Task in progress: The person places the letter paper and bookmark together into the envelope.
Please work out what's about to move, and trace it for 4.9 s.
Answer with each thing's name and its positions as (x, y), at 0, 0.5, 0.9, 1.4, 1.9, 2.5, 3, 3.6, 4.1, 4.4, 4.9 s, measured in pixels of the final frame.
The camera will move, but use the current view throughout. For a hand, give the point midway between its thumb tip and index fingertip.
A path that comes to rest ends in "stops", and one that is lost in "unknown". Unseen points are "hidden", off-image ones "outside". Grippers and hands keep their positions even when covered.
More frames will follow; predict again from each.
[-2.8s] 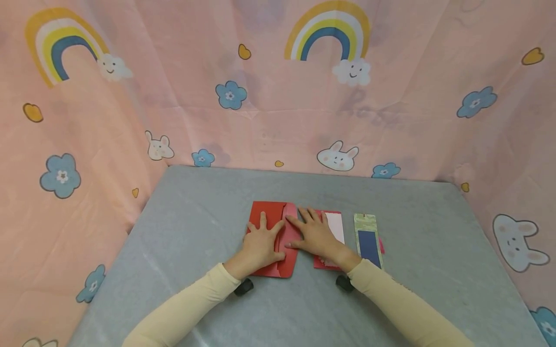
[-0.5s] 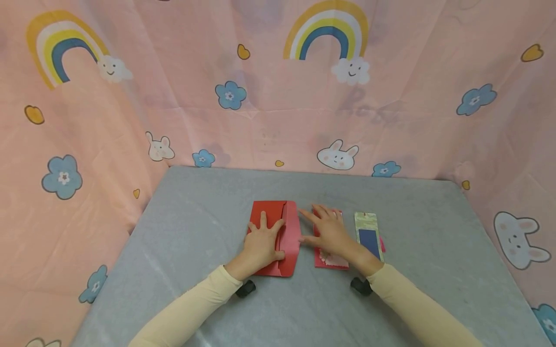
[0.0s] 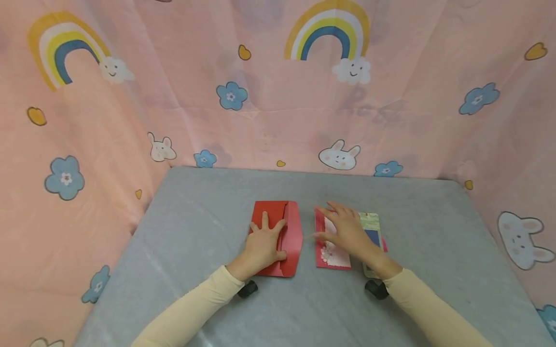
right hand: (322, 221) (336, 217) (342, 220) (343, 225) stops

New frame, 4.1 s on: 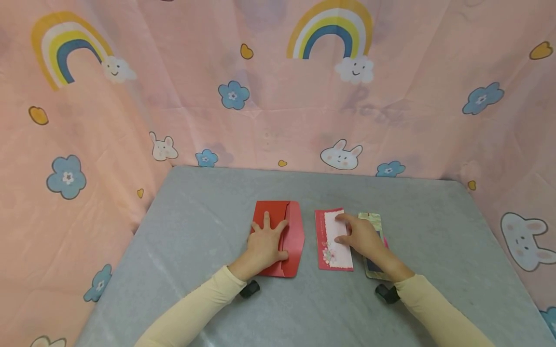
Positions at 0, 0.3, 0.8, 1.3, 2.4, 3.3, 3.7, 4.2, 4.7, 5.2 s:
pink floral letter paper: (334, 239) (334, 240) (334, 240) (333, 240) (330, 235) (322, 233) (317, 233) (314, 233) (308, 233) (306, 233)
right hand: (343, 228) (344, 229) (345, 228) (346, 227) (344, 223) (336, 219) (331, 220) (326, 220) (321, 221) (319, 220)

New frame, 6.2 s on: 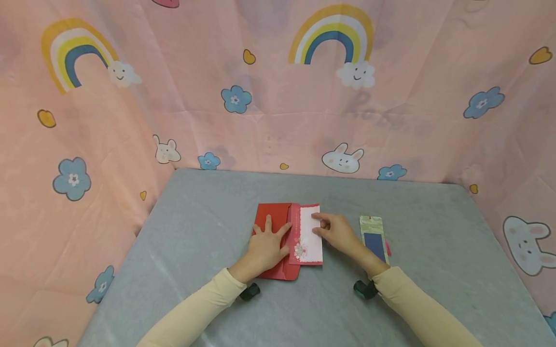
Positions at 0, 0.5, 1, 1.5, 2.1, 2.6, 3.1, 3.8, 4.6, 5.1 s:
right hand: (320, 222) (318, 223) (316, 223) (314, 223) (311, 223) (309, 223) (308, 223) (316, 224) (316, 228) (314, 229)

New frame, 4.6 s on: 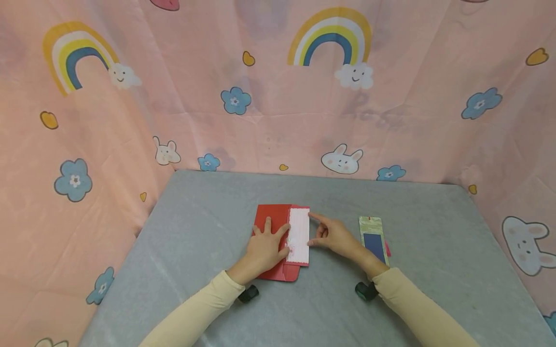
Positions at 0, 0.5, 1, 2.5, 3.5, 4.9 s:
right hand: (315, 228) (313, 230) (312, 229) (309, 226) (306, 226) (303, 226)

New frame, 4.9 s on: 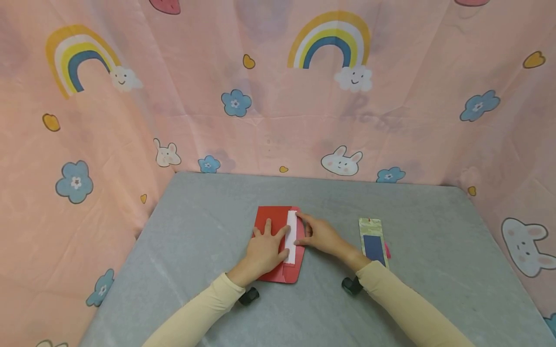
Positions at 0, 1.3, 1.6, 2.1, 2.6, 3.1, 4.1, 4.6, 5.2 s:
right hand: (303, 227) (300, 225) (300, 224) (298, 225) (297, 225) (297, 225) (314, 222) (336, 221) (353, 218)

